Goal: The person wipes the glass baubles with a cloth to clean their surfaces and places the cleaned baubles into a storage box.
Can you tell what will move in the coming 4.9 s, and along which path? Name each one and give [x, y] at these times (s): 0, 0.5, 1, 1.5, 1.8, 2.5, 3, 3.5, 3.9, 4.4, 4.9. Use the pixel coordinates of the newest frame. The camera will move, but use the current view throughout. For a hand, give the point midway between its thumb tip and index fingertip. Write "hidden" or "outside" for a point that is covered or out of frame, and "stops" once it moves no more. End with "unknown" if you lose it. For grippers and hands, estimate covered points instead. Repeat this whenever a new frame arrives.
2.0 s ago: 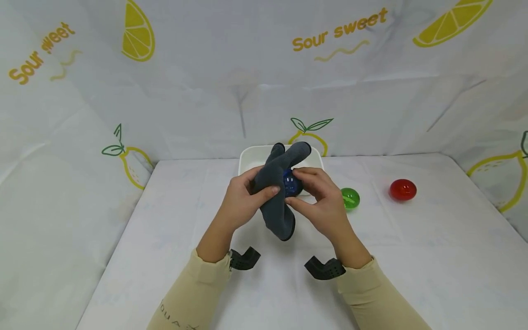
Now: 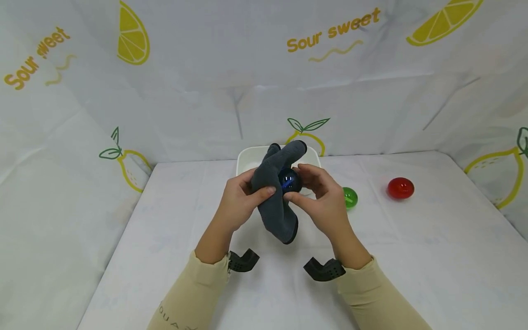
dark gray cloth: [274, 188] [277, 188] [275, 187] [275, 186] [276, 187] [277, 188] [275, 187] [272, 187] [269, 186] [251, 181] [207, 190]
left hand: [280, 181] [286, 184] [283, 182] [281, 182] [284, 184] [283, 182] [281, 181] [279, 181] [275, 179] [253, 175] [210, 183]

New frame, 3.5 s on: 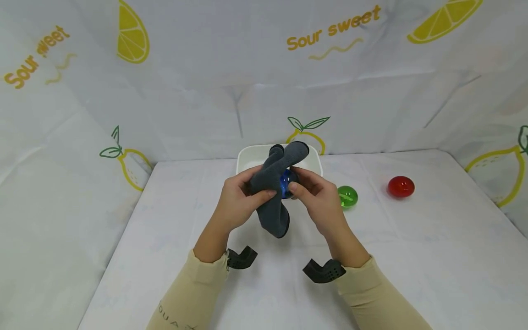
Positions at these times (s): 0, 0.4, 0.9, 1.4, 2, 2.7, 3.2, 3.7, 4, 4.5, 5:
dark gray cloth: [272, 186] [269, 184] [251, 180] [207, 189] [213, 203] stops
blue glass bauble: [288, 183] [286, 188] [283, 187] [292, 180] [287, 172] [264, 175] [261, 174] [253, 175] [249, 174] stops
left hand: [279, 180] [275, 178] [253, 173] [210, 182] [232, 212] stops
right hand: [297, 177] [296, 178] [293, 179] [302, 174] [294, 166] [265, 171] [263, 173] [255, 172] [249, 172] [254, 168] [310, 168]

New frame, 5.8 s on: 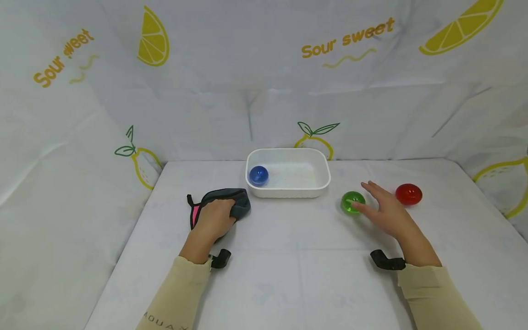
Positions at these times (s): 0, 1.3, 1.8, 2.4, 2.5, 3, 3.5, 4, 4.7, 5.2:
dark gray cloth: [222, 203] [228, 208] [247, 190] [284, 188] [284, 190] [289, 193] [291, 197] [290, 198] [289, 201] [286, 199]
green glass bauble: [353, 203] [354, 203] [357, 191] [312, 187] [309, 188] [308, 193] [309, 194] [308, 192] [307, 195] [305, 195]
left hand: [241, 212] [233, 202] [245, 181] [282, 180] [284, 181] [297, 188] [300, 190] [298, 187] [297, 193] [294, 189]
right hand: [363, 194] [360, 201] [364, 190] [320, 190] [316, 191] [313, 194] stops

